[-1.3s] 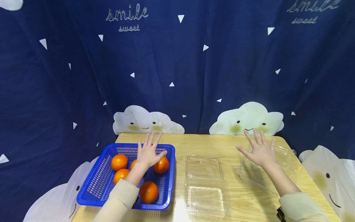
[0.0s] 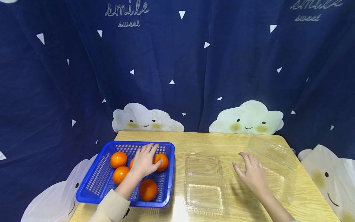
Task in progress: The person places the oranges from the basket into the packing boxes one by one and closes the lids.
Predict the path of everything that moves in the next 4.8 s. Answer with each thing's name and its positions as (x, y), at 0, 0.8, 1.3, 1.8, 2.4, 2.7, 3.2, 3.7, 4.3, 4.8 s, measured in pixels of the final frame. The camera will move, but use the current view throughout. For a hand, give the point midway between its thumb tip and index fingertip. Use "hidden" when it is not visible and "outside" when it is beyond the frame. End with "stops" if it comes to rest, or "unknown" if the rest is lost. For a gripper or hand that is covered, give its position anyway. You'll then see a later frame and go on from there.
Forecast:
orange: (148, 190) (148, 190) (148, 190) (149, 191) (149, 191) (149, 191) (152, 186) (156, 175) (165, 169) (180, 171)
left hand: (162, 152) (163, 172) (161, 182) (158, 187) (158, 189) (158, 188) (160, 182) (164, 171) (172, 167) (186, 170)
right hand: (238, 159) (228, 181) (226, 186) (226, 190) (226, 194) stops

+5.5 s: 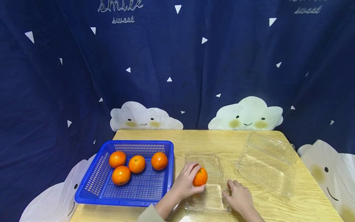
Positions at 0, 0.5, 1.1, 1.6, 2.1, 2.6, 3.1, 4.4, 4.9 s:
orange: (199, 177) (207, 181) (211, 186) (213, 189) (213, 189) (214, 190) (211, 190) stops
left hand: (205, 176) (213, 181) (217, 186) (219, 189) (219, 189) (219, 189) (217, 189) (180, 159) (169, 157)

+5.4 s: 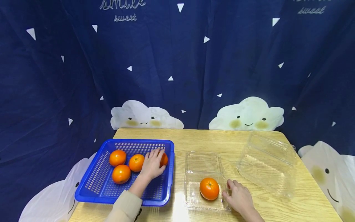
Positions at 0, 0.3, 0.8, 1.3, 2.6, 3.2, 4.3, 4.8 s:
orange: (160, 160) (160, 160) (160, 160) (161, 160) (159, 160) (161, 158) (177, 163) (187, 175)
left hand: (166, 157) (166, 158) (166, 158) (166, 159) (163, 160) (165, 158) (180, 165) (190, 177)

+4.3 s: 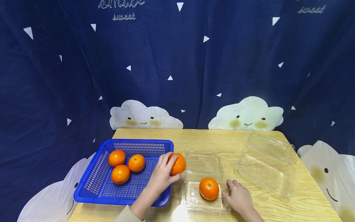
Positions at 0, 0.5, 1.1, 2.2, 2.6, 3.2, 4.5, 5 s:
orange: (176, 163) (187, 175) (192, 186) (196, 194) stops
left hand: (180, 165) (190, 178) (196, 188) (200, 196) (201, 195) (202, 195) (202, 181) (195, 168)

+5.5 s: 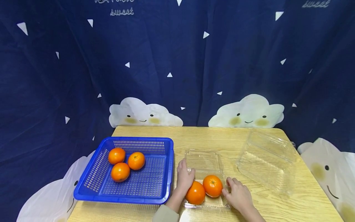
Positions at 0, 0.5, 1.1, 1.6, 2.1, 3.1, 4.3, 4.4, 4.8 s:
clear plastic clamshell box: (205, 179) (205, 179) (205, 177) (205, 175) (205, 176) (206, 180) (207, 184) stops
left hand: (190, 163) (189, 161) (189, 159) (190, 157) (192, 154) (193, 151) (192, 163) (192, 164) (192, 167)
right hand: (226, 188) (226, 187) (226, 187) (226, 187) (226, 187) (226, 188) (227, 186) (227, 184) (234, 174)

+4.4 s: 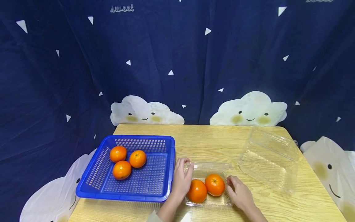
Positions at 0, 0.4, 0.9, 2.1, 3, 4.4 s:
left hand: (193, 162) (193, 166) (194, 169) (197, 189) (198, 194) (187, 194)
right hand: (228, 183) (236, 173) (233, 169) (228, 188) (226, 195) (231, 197)

